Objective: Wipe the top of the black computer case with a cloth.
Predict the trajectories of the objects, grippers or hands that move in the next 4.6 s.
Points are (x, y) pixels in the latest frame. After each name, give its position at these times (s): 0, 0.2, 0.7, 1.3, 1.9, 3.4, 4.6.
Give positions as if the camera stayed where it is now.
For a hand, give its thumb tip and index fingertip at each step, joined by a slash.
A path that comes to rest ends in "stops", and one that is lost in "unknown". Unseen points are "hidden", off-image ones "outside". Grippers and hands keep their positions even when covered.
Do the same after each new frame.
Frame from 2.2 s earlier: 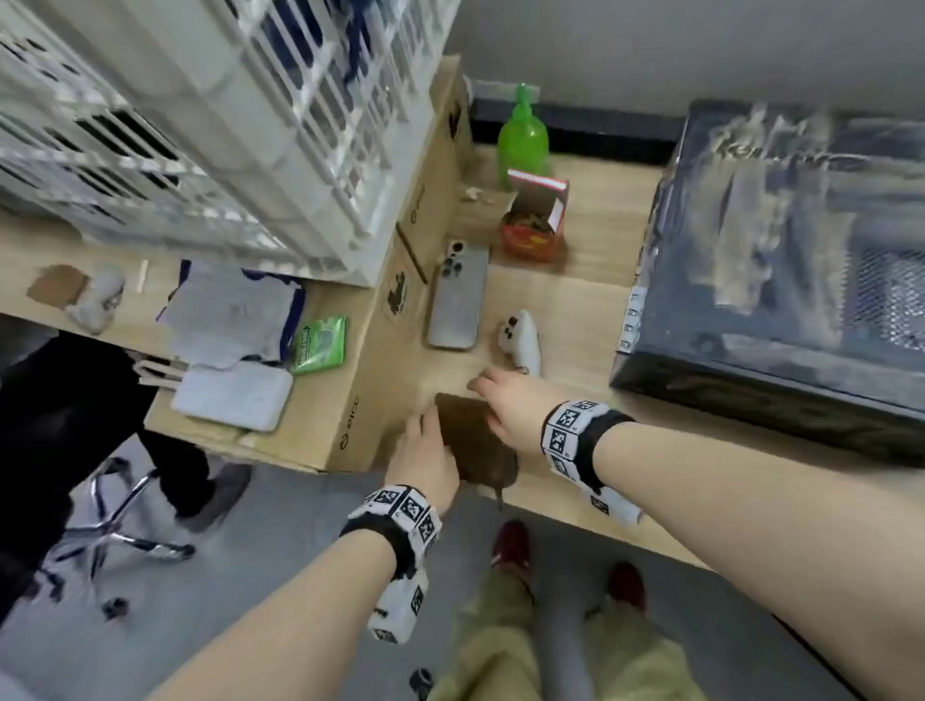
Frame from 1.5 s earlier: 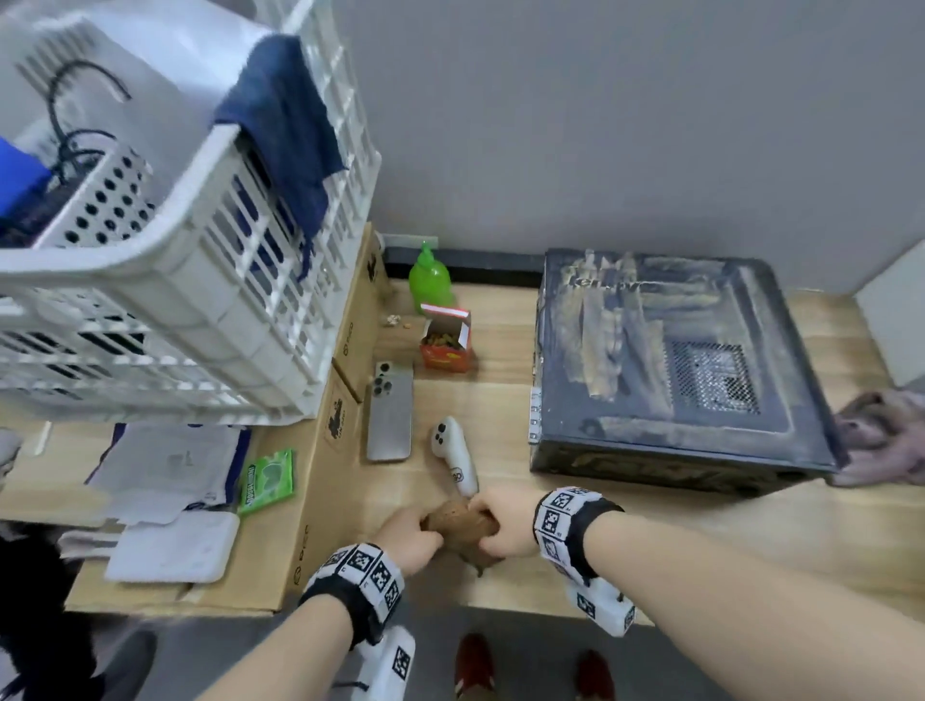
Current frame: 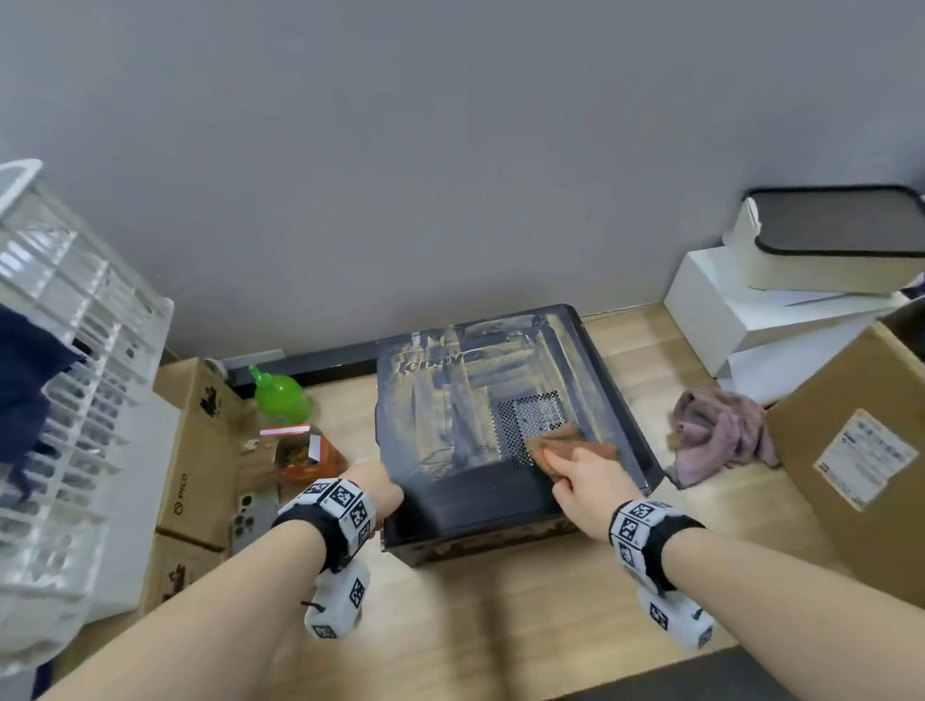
brown cloth: (561, 444) (604, 433) (422, 480) (597, 393) (450, 427) (422, 383) (398, 341)
left hand: (383, 492)/(388, 502) (381, 496)/(387, 503) (373, 510)/(378, 523) (378, 497)/(374, 504) (374, 494)/(374, 493) (389, 431)/(378, 404) (405, 453)/(394, 402)
right hand: (555, 478)/(540, 450) (598, 460)/(584, 435) (401, 531)/(394, 497) (593, 419)/(577, 398) (448, 462)/(427, 443) (425, 405)/(399, 397) (398, 372)/(379, 349)

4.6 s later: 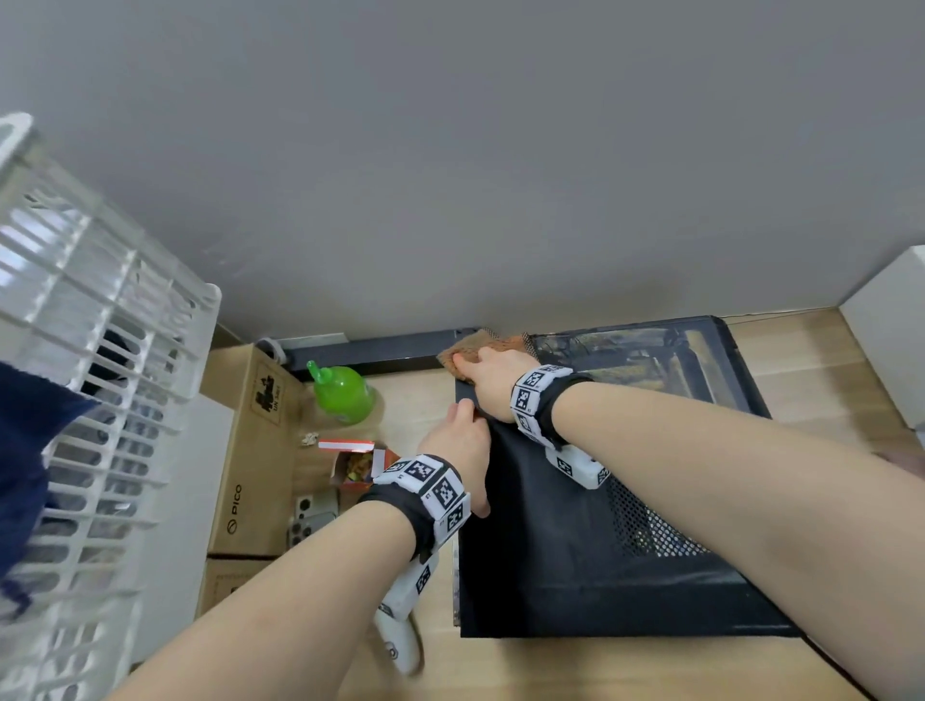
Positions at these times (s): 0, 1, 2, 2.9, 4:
brown cloth: (483, 348) (584, 381) (710, 446) (669, 318) (698, 322)
left hand: (489, 510)/(475, 434) (489, 517)/(476, 445) (495, 512)/(491, 436) (504, 504)/(496, 403) (494, 503)/(497, 404)
right hand: (481, 390)/(458, 355) (585, 424)/(562, 401) (712, 481)/(664, 452) (661, 335)/(641, 309) (694, 356)/(685, 327)

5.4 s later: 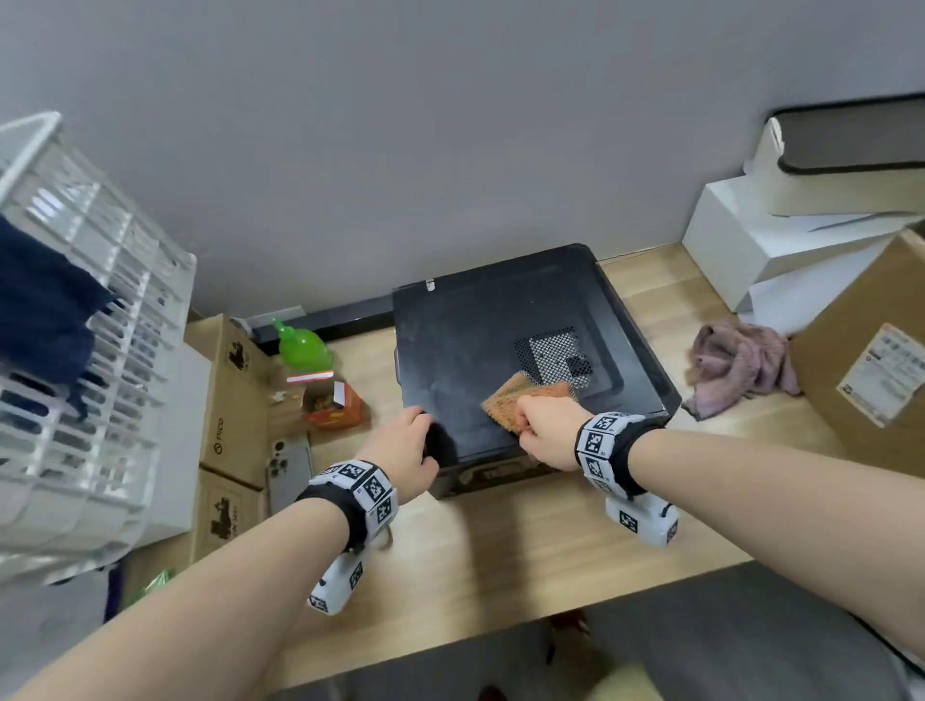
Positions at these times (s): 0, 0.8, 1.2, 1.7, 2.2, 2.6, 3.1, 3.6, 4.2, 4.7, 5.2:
brown cloth: (523, 399) (450, 496) (457, 492) (467, 477) (527, 481) (480, 478) (442, 494) (566, 472) (534, 463) (622, 434) (628, 446)
left hand: (428, 460)/(431, 434) (417, 530)/(423, 462) (410, 514)/(425, 473) (408, 513)/(431, 473) (410, 516)/(427, 477) (407, 511)/(430, 466) (404, 518)/(429, 457) (427, 511)/(435, 474) (458, 504)/(463, 454) (459, 505)/(463, 457) (463, 509)/(463, 461)
right hand: (527, 434)/(526, 427) (424, 513)/(429, 515) (446, 497)/(442, 496) (463, 475)/(467, 485) (524, 479)/(545, 497) (475, 491)/(481, 501) (439, 505)/(451, 512) (571, 472)/(582, 481) (529, 471)/(544, 486) (602, 454)/(609, 464) (628, 451)/(636, 458)

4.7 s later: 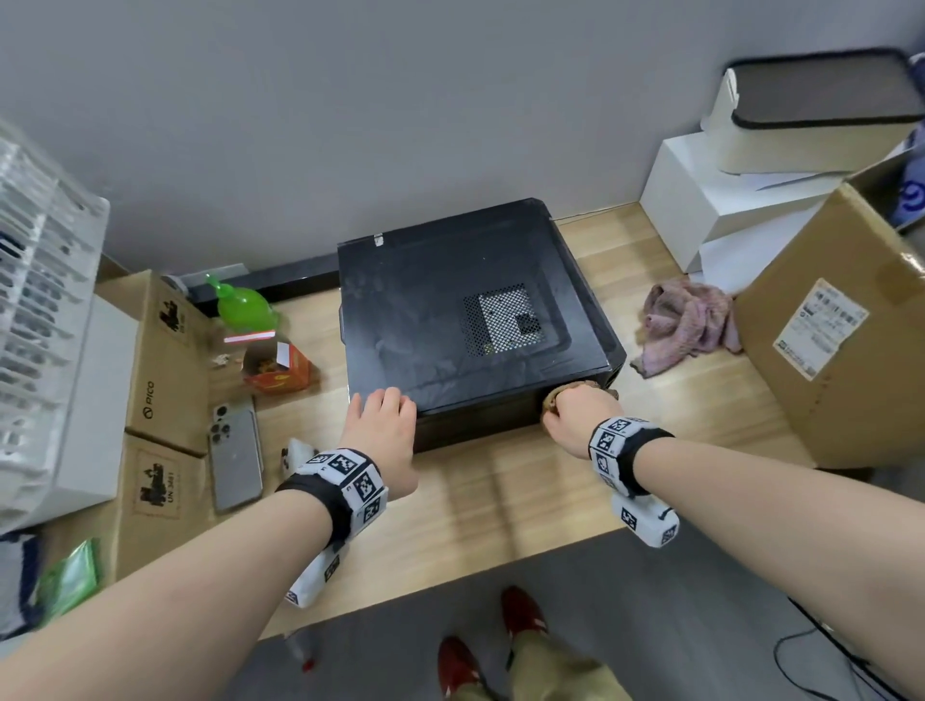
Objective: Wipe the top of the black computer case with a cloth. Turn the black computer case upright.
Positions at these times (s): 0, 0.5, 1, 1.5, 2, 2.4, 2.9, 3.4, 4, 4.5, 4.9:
brown cloth: (568, 392) (573, 404) (607, 382) (589, 384) (564, 414) (557, 416) (484, 414) (627, 338) (578, 323) (632, 398) (588, 439)
left hand: (400, 464)/(407, 416) (405, 468)/(406, 421) (409, 470)/(409, 417) (409, 472)/(408, 419) (411, 473)/(408, 412) (408, 476)/(406, 407) (400, 476)/(405, 402) (431, 429)/(431, 395) (378, 390)/(359, 374) (359, 349)/(341, 341) (360, 338)/(341, 331)
right hand: (547, 412)/(555, 422) (573, 408)/(582, 415) (601, 390)/(624, 404) (577, 394)/(591, 413) (562, 415)/(577, 430) (562, 414)/(574, 430) (484, 410)/(497, 428) (620, 317)/(643, 340) (564, 301)/(570, 313) (637, 362)/(639, 376) (597, 434)/(598, 443)

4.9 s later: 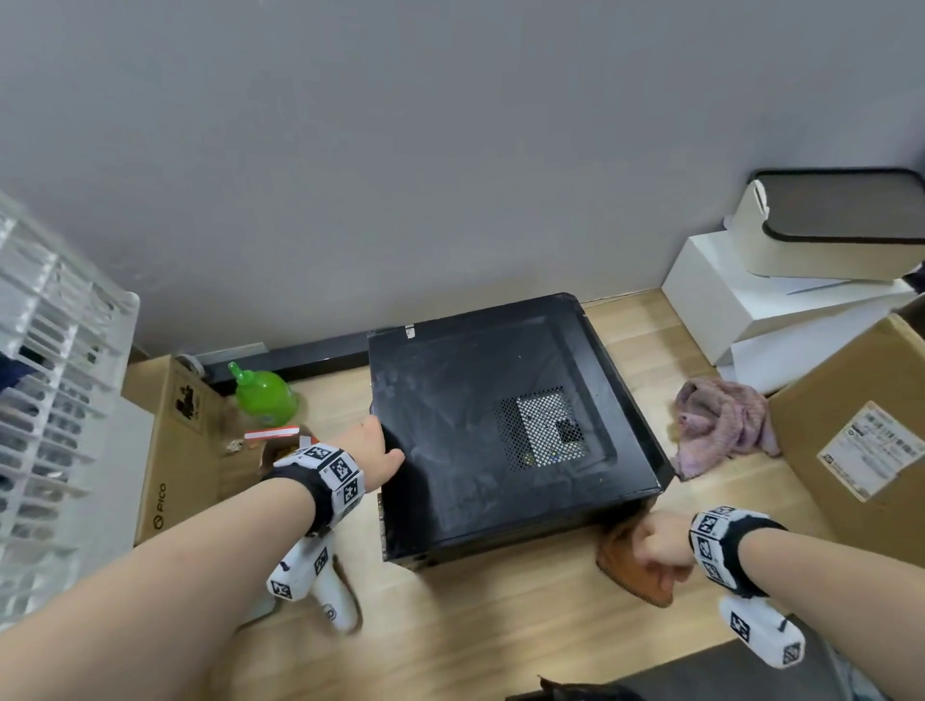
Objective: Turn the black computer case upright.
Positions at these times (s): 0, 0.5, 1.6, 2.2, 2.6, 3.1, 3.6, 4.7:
brown cloth: (632, 556) (641, 550) (641, 550) (641, 550) (641, 550) (641, 550) (641, 550) (633, 512)
black computer case: (509, 428) (509, 428) (513, 423) (516, 405) (493, 349) (491, 430) (508, 481) (515, 456)
left hand: (396, 448)/(373, 436) (402, 423)/(384, 428) (396, 325)/(379, 350) (388, 296)/(381, 324) (342, 258)/(332, 289) (331, 386)/(325, 388) (352, 502)/(326, 472) (396, 562)/(363, 523)
right hand: (645, 558)/(646, 567) (713, 486)/(700, 468) (553, 288)/(572, 308) (556, 254)/(567, 280) (589, 197)/(585, 237) (641, 280)/(636, 296) (697, 365)/(684, 370) (628, 540)/(615, 520)

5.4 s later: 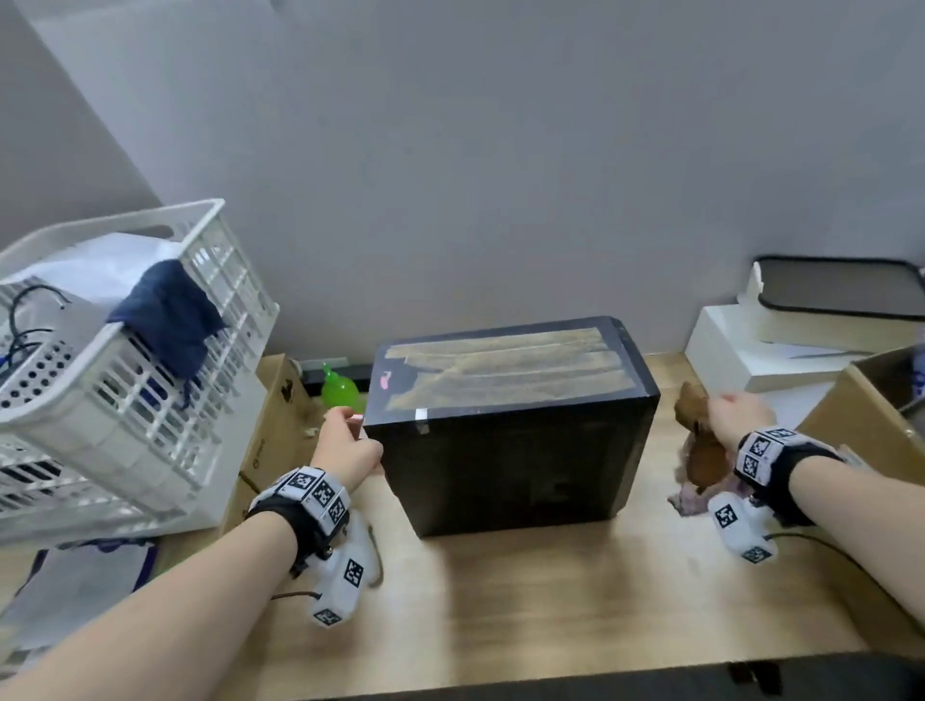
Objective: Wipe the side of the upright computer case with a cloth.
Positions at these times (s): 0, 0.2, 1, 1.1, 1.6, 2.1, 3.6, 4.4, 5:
brown cloth: (701, 438) (684, 332) (393, 394) (403, 392) (586, 351) (444, 389) (571, 335) (405, 352) (418, 391)
left hand: (380, 452)/(361, 414) (363, 427)/(360, 386) (351, 441)/(351, 398) (364, 433)/(356, 387) (387, 421)/(382, 401) (382, 399)/(377, 401) (369, 385)/(374, 395) (354, 397)/(356, 407) (378, 390)/(384, 362)
right hand: (709, 404)/(700, 415) (697, 293)/(684, 307) (375, 435)/(367, 392) (383, 439)/(380, 388) (564, 378)/(574, 340) (409, 427)/(413, 379) (554, 345)/(567, 315) (383, 379)/(373, 349) (400, 430)/(377, 395)

